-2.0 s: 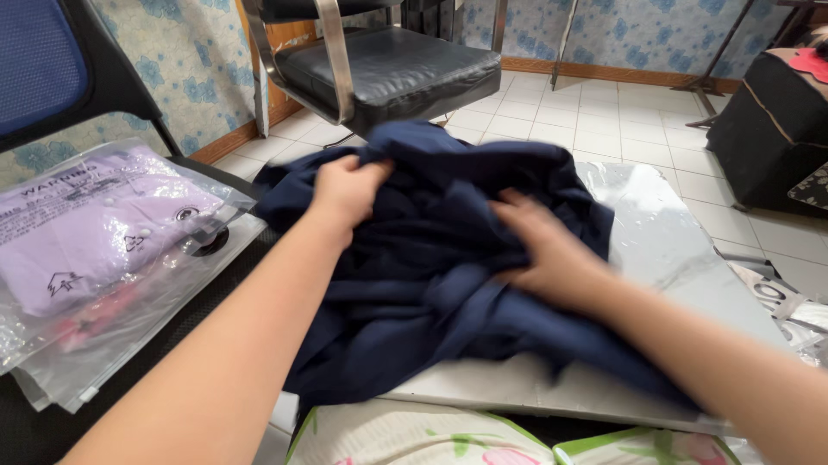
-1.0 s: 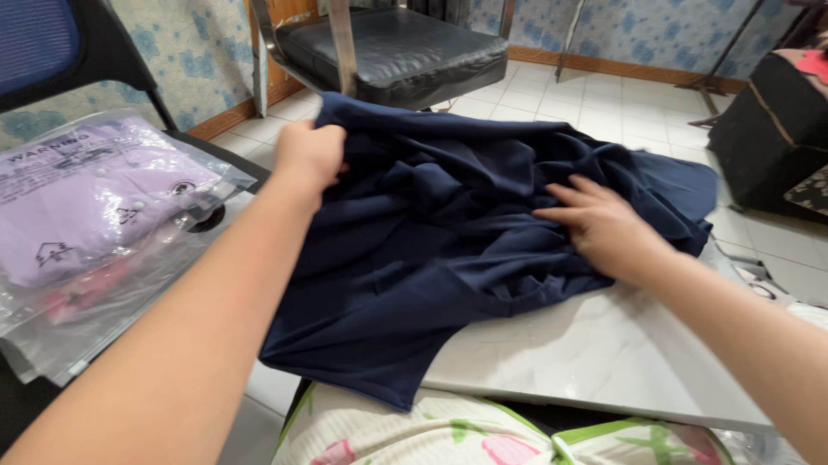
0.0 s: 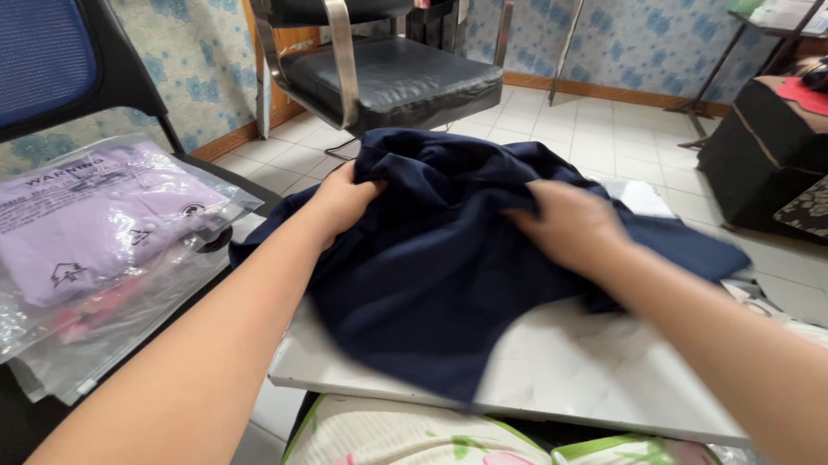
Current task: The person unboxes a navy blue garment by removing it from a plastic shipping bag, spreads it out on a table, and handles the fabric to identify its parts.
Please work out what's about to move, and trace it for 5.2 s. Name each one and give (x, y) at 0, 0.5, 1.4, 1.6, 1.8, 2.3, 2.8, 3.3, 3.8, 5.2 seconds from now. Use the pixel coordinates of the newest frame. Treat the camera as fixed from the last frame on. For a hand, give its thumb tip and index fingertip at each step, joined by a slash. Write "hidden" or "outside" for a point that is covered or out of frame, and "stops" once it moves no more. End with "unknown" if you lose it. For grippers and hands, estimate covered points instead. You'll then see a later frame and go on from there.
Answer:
navy blue garment: (453, 239) (525, 242) (505, 241) (493, 244) (546, 242) (499, 238) (524, 243) (520, 248) (490, 241) (509, 235)
left hand: (385, 184)/(386, 171) (461, 191)/(459, 185) (449, 222)/(457, 220) (422, 189)/(431, 193) (414, 171)/(445, 209) (335, 211)/(345, 218) (382, 172)/(396, 176) (364, 155)/(375, 160) (330, 155)/(356, 157) (389, 214)/(401, 205)
right hand: (510, 212)/(523, 201) (502, 196)/(518, 139) (511, 215)/(519, 195) (501, 198)/(503, 193) (440, 207)/(440, 200) (517, 210)/(531, 183) (547, 238)/(560, 226) (569, 238)/(572, 221) (504, 198)/(503, 171) (401, 232)/(421, 236)

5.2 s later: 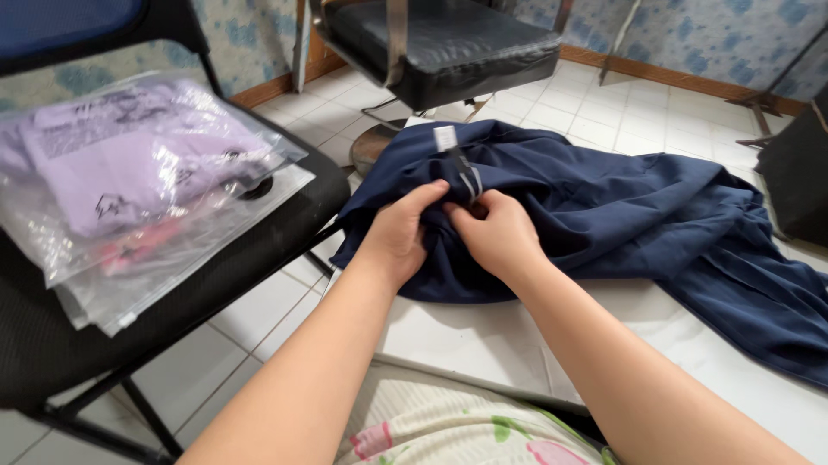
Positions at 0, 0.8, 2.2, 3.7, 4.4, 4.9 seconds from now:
navy blue garment: (563, 220) (572, 236) (545, 219) (543, 202) (523, 195) (625, 210)
left hand: (439, 183)/(451, 175) (396, 165)/(424, 163) (461, 190)/(448, 187) (395, 132)/(410, 121) (341, 136)/(360, 112) (504, 170)/(504, 149)
right hand: (448, 203)/(465, 210) (531, 146)/(528, 170) (532, 167)/(524, 176) (534, 179)/(521, 171) (540, 152)/(534, 146) (509, 159)/(507, 150)

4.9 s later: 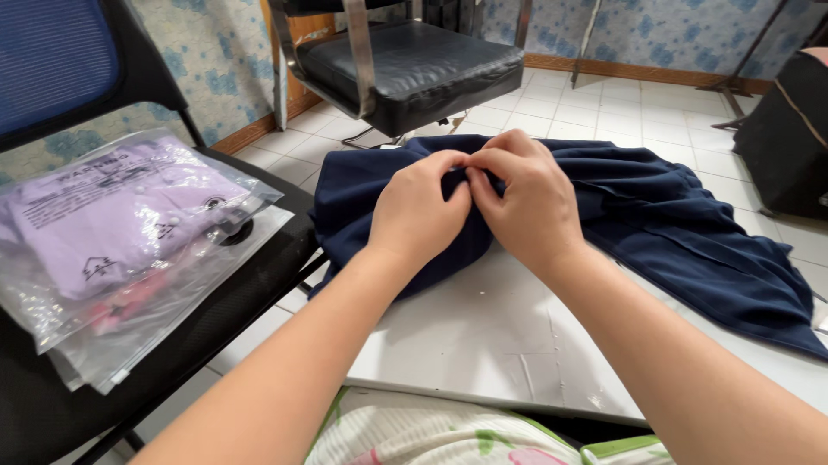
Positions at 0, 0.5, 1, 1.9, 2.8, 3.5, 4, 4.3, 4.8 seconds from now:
navy blue garment: (589, 207) (552, 195) (538, 186) (508, 197) (483, 200) (461, 209) (462, 206) (501, 215) (489, 202)
left hand: (469, 181)/(468, 161) (444, 173)/(445, 169) (328, 151)/(329, 143) (413, 216)/(406, 211) (494, 210)/(466, 183) (409, 183)/(425, 179) (459, 183)/(468, 178) (496, 192)/(489, 181) (479, 139)/(481, 134)
right hand: (472, 170)/(469, 162) (594, 195)/(596, 183) (628, 229)/(634, 216) (649, 266)/(680, 224) (542, 265)/(573, 213) (571, 230)/(577, 215) (561, 182)/(558, 176) (626, 149)/(641, 126) (635, 177)/(636, 196)

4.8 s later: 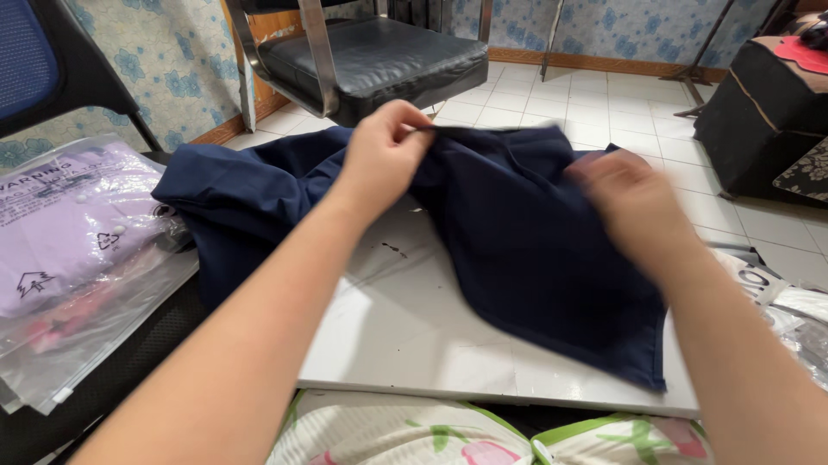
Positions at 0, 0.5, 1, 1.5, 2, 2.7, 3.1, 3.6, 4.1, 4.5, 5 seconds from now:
navy blue garment: (446, 200) (390, 184) (470, 178) (470, 198) (481, 227) (477, 261) (485, 268) (521, 289) (476, 281) (482, 289) (472, 289)
left hand: (431, 138)/(433, 133) (473, 186)/(472, 175) (339, 222)/(337, 214) (360, 235)/(367, 209) (349, 290)/(350, 277) (433, 233)/(408, 195) (415, 238)/(378, 204) (514, 263)/(486, 212) (349, 183)/(296, 156) (331, 202)/(322, 207) (379, 223)/(365, 234)
right hand: (584, 168)/(587, 186) (497, 233)/(512, 180) (642, 182)/(650, 200) (546, 226)/(533, 198) (595, 305)/(599, 303) (543, 215)/(556, 191) (607, 244)/(629, 217) (515, 205)/(526, 179) (517, 217)/(537, 192) (510, 240)/(539, 225) (435, 180)/(446, 157)

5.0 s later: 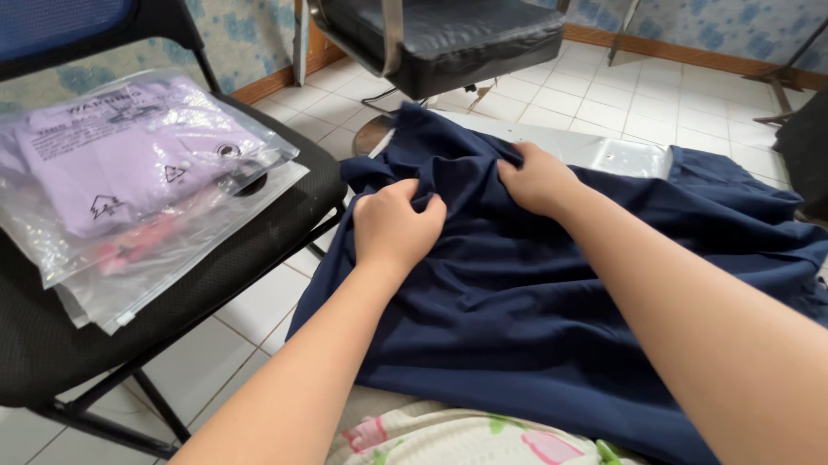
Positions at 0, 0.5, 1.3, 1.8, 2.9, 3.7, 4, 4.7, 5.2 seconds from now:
navy blue garment: (517, 278) (532, 276) (516, 262) (519, 261) (557, 223) (564, 223) (544, 226) (567, 227) (524, 246)
left hand: (435, 196)/(418, 206) (375, 183)/(371, 168) (370, 161)/(361, 178) (389, 144)/(391, 177) (444, 198)/(431, 164) (434, 206)/(411, 170) (492, 218)/(462, 179) (429, 186)/(405, 156) (441, 203)/(422, 172)
right hand: (496, 161)/(509, 138) (673, 115)/(653, 126) (557, 216)/(585, 183) (653, 250)/(650, 229) (447, 213)/(434, 192) (488, 198)/(495, 165) (548, 201)/(564, 172) (596, 206)/(614, 179) (513, 240)/(538, 204)

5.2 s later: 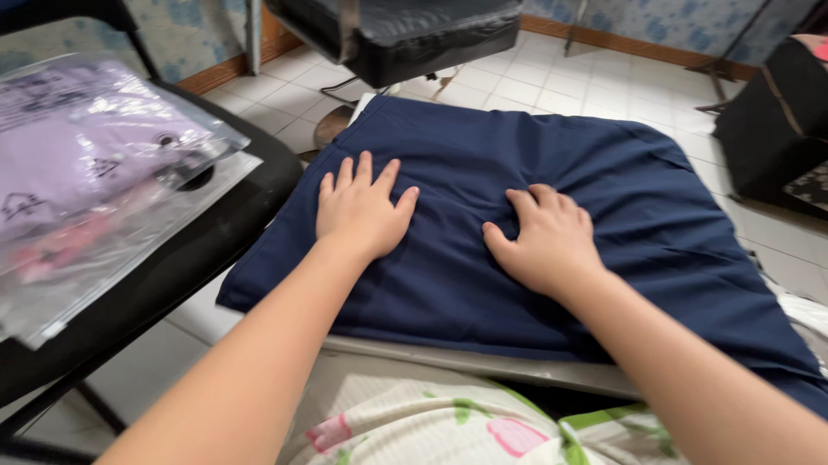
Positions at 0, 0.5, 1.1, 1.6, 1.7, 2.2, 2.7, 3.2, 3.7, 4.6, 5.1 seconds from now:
navy blue garment: (498, 232) (505, 261) (503, 257) (508, 259) (506, 253) (522, 259) (524, 263) (520, 255) (575, 260) (472, 252) (493, 249)
left hand: (412, 190)/(392, 158) (429, 151)/(422, 134) (427, 192)/(414, 159) (467, 180)/(445, 141) (461, 183)/(438, 145) (446, 179)/(443, 154) (448, 185)/(443, 156) (404, 146)/(358, 117) (555, 161)/(560, 142) (382, 150)/(364, 114) (405, 178)/(401, 148)
right hand: (488, 226)/(511, 189) (465, 218)/(483, 172) (539, 193)/(559, 163) (544, 212)/(552, 182) (590, 161)/(576, 179) (559, 181)/(577, 160) (559, 173)/(575, 142) (668, 180)/(713, 160) (794, 164)/(794, 149) (449, 170)/(438, 158) (588, 218)/(633, 197)

